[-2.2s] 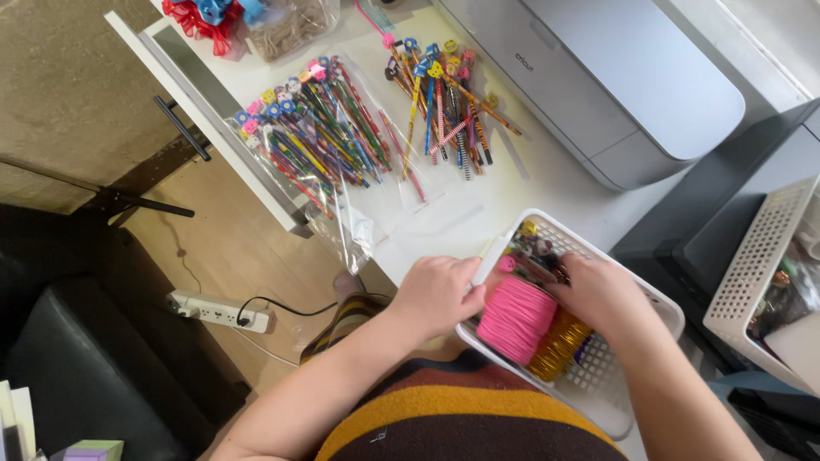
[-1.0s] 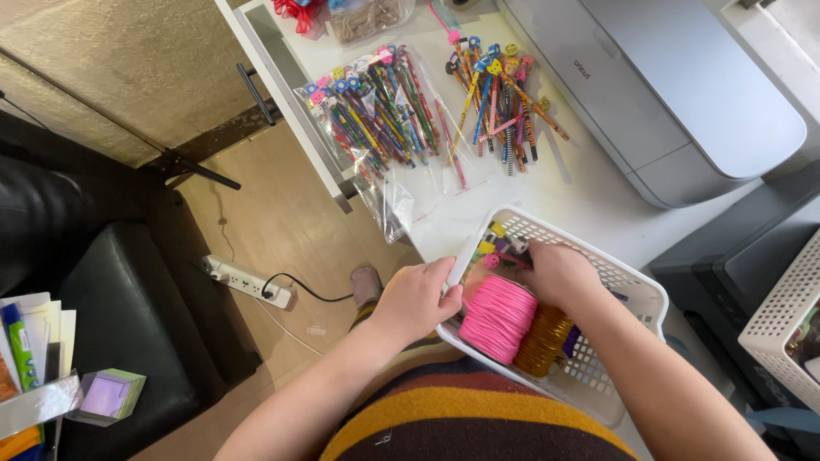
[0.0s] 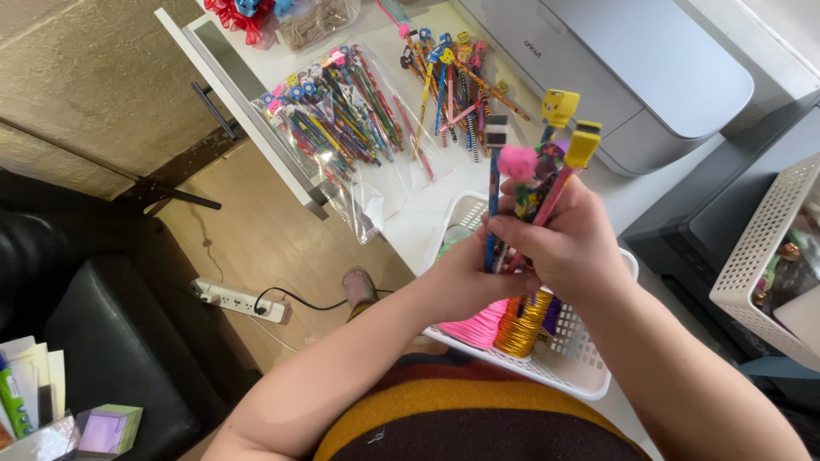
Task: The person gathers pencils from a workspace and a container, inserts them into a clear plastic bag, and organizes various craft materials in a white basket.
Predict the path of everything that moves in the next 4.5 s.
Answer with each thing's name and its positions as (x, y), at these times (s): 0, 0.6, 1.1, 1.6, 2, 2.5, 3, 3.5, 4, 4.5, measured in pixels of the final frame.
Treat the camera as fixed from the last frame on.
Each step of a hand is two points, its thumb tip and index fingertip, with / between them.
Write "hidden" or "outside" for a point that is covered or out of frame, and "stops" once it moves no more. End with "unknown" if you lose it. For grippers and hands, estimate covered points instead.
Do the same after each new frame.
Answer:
white perforated basket: (532, 301) (532, 301) (532, 301) (552, 295) (635, 328) (637, 306) (637, 306) (637, 306) (637, 306) hidden
bunch of pencils with yellow, pink and soccer-ball toppers: (532, 192) (351, 179) (214, 204) (185, 213) (158, 225) (330, 197) (422, 157) (465, 160) (460, 215) (426, 210)
clear plastic bag of pencils: (343, 131) (343, 131) (343, 131) (343, 131) (343, 131) (343, 131) (343, 131) (333, 125) (310, 115) (302, 118)
spool of pink cord: (474, 323) (460, 295) (446, 277) (633, 342) (633, 342) (633, 342) hidden hidden hidden hidden
left hand: (534, 284)/(531, 239) (382, 244)/(386, 247) (262, 264)/(268, 249) (221, 272)/(226, 256) (195, 279)/(200, 261) (360, 235)/(354, 227) (440, 203)/(427, 202) (381, 220)/(382, 214) (362, 176)/(359, 196) (354, 170)/(353, 183)
right hand: (496, 225)/(508, 206) (456, 325)/(450, 285) (417, 304)/(426, 262) (449, 278)/(449, 258) (576, 307)/(585, 290) (434, 230)/(430, 215) (402, 196)/(399, 188) (467, 185)/(478, 174) (450, 235)/(453, 227) (419, 236)/(422, 226)

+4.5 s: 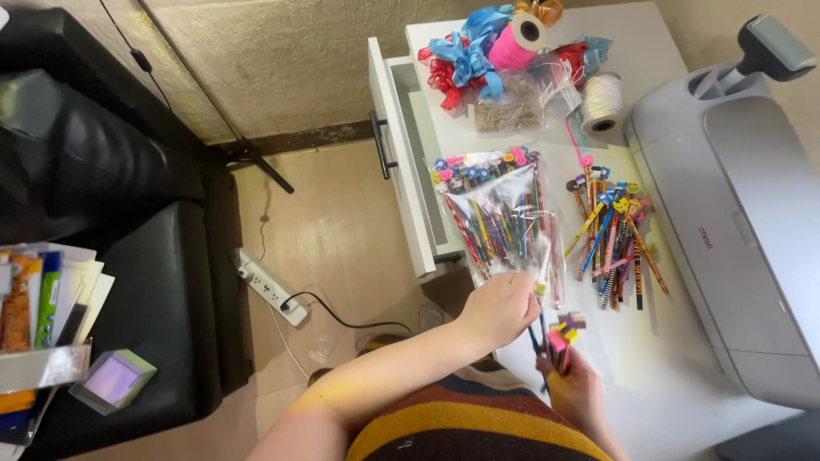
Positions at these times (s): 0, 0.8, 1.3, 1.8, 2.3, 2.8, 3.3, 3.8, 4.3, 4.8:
bunch of pencils with yellow, pink and soccer-ball toppers: (553, 339) (591, 344) (545, 346) (560, 330) (535, 282) (513, 294) (503, 265) (505, 232) (509, 230) (513, 232)
clear plastic bag of pencils: (500, 220) (506, 218) (517, 221) (522, 226) (518, 223) (514, 223) (507, 223) (510, 222) (513, 220) (518, 217)
left hand: (533, 293)/(524, 303) (538, 314)/(540, 306) (537, 314)/(571, 280) (544, 306)/(571, 276) (546, 298)/(561, 262) (535, 316)/(574, 288) (546, 326)/(581, 306) (551, 326)/(585, 311) (553, 327)/(585, 312) (549, 330)/(575, 317)
right hand: (538, 363)/(540, 351) (572, 357)/(576, 337) (526, 357)/(525, 353) (536, 343)/(541, 333) (517, 299)/(525, 305) (533, 353)/(536, 340) (531, 290)/(532, 259) (498, 251)/(512, 225) (522, 245)/(519, 223) (501, 247)/(516, 215)

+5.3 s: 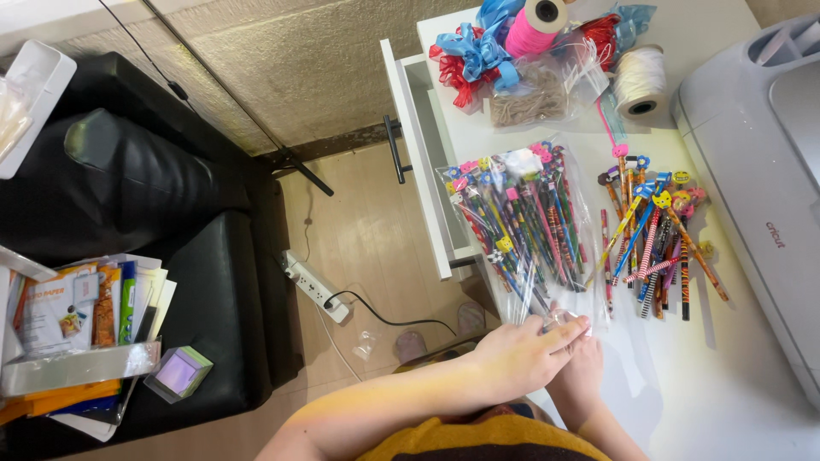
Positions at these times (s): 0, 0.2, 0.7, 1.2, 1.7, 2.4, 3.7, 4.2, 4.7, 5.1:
clear plastic bag of pencils: (519, 230) (521, 231) (528, 230) (530, 230) (534, 242) (530, 241) (531, 246) (524, 245) (521, 243) (516, 243)
bunch of pencils with blue flower toppers: (628, 223) (628, 223) (628, 223) (628, 223) (628, 223) (671, 229) (638, 322) (665, 224) (604, 206) (608, 217)
red and white striped pencil: hidden hidden hidden hidden hidden hidden (633, 330) (650, 347) stops
left hand: (557, 352)/(583, 335) (559, 356)/(585, 334) (555, 356)/(596, 340) (550, 365)/(592, 346) (543, 362)/(581, 346) (542, 358)/(567, 350) (536, 362)/(566, 340) (534, 364)/(565, 342) (538, 361)/(558, 342) (538, 362)/(558, 344)
right hand: (545, 338)/(553, 306) (539, 336)/(544, 315) (508, 273)/(512, 258) (512, 313)/(499, 293) (650, 316)/(638, 309) (661, 250)/(668, 257) (637, 365)/(651, 355) (659, 265)/(666, 262) (589, 233)/(622, 218) (604, 252)/(618, 249)

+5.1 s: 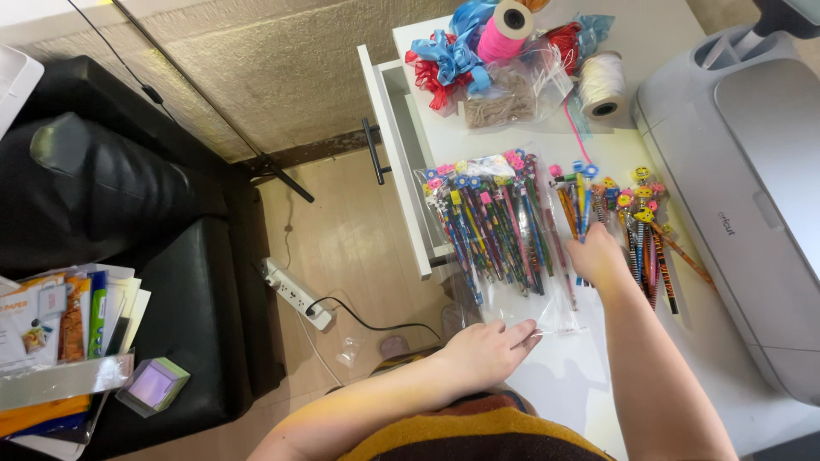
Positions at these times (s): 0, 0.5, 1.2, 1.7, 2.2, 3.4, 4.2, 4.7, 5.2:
bunch of pencils with blue flower toppers: (578, 211) (627, 359) (563, 373) (538, 318) (514, 265) (500, 237) (493, 240) stops
left hand: (517, 350)/(536, 332) (519, 321)/(539, 301) (518, 331)/(534, 314) (527, 320)/(568, 292) (552, 322)/(577, 297) (544, 341)/(570, 316) (533, 349)/(561, 322) (528, 350)/(557, 325) (539, 349)/(553, 327)
right hand: (575, 243)/(588, 241) (595, 387)/(589, 374) (545, 395)/(555, 389) (531, 354)/(538, 359) (533, 284)/(544, 274) (519, 262)/(510, 239) (499, 277)/(503, 290) (509, 274)/(512, 264) (511, 322)/(522, 298)

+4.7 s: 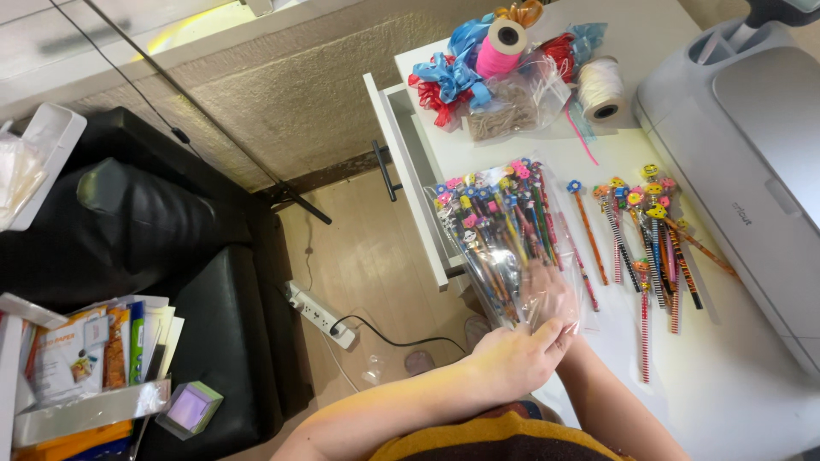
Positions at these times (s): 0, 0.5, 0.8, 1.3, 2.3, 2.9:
right hand: (523, 279)/(525, 270) (530, 327)/(539, 303) (531, 299)/(536, 293) (507, 288)/(523, 285) (505, 281)/(501, 264) (513, 304)/(500, 286)

